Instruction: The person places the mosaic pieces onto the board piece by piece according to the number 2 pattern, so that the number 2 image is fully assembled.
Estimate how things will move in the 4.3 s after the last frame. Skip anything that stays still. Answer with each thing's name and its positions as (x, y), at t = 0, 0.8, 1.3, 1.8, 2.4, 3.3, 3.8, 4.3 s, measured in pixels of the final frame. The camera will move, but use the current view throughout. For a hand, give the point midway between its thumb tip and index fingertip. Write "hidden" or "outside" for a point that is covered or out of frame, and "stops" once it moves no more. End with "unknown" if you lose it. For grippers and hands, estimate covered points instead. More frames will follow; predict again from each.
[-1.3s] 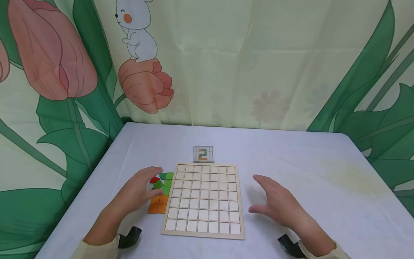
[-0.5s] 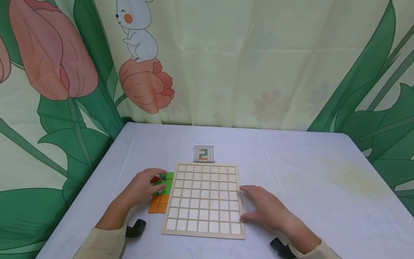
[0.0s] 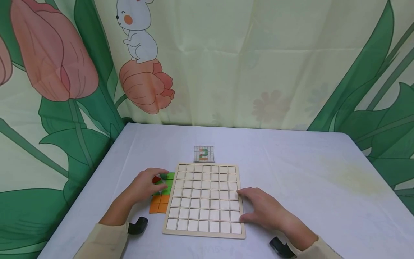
light green square tile: (171, 176) (171, 176) (171, 176) (171, 175) (171, 176) (170, 174) (172, 173) (179, 172)
left hand: (169, 181) (169, 177) (170, 175) (172, 177) (172, 176) (171, 176) (173, 175) (180, 173)

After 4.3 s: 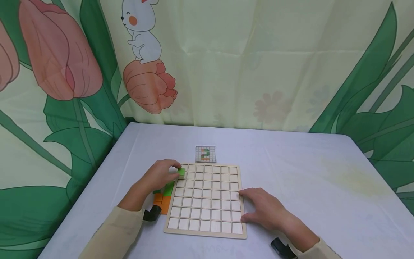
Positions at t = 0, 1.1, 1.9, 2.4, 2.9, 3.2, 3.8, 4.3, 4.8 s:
light green square tile: (181, 171) (193, 174) (198, 176) stops
left hand: (182, 173) (196, 175) (200, 177) stops

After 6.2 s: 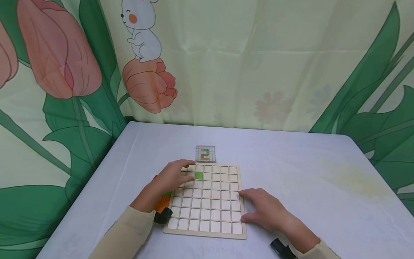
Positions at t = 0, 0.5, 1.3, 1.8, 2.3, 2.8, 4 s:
left hand: (197, 171) (187, 170) (171, 175) (167, 179) (161, 181) (163, 185) (164, 185)

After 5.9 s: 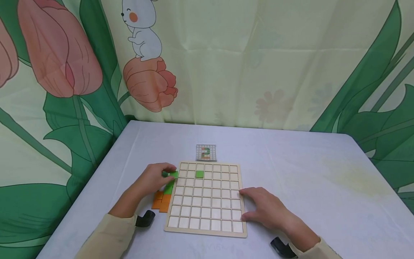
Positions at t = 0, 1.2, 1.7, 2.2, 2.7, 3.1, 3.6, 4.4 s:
light green square tile: (174, 175) (195, 173) (200, 173) (204, 173) (207, 175) stops
left hand: (176, 175) (199, 174) (204, 173) (208, 173) (211, 175) stops

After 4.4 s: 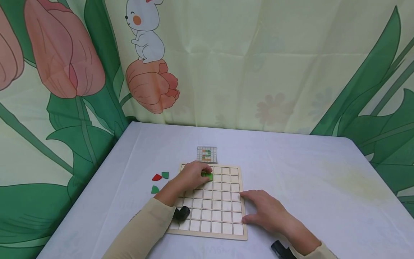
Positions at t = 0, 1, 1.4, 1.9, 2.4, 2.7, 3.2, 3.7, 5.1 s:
left hand: (213, 177) (200, 171) (190, 172) (181, 174) (175, 178) (173, 180) (173, 183) (171, 181) (169, 174)

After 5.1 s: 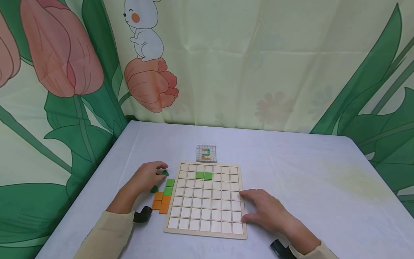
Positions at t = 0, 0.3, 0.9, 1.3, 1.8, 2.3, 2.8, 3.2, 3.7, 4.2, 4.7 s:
dark green quarter-circle tile: (165, 173) (165, 173) (167, 173) (166, 172) (170, 172) (169, 173) (174, 170) (180, 170) (191, 170) (202, 173) (208, 174)
left hand: (168, 173) (167, 174) (168, 173) (170, 173) (171, 172) (170, 173) (174, 170) (181, 169) (192, 170) (203, 173) (210, 174)

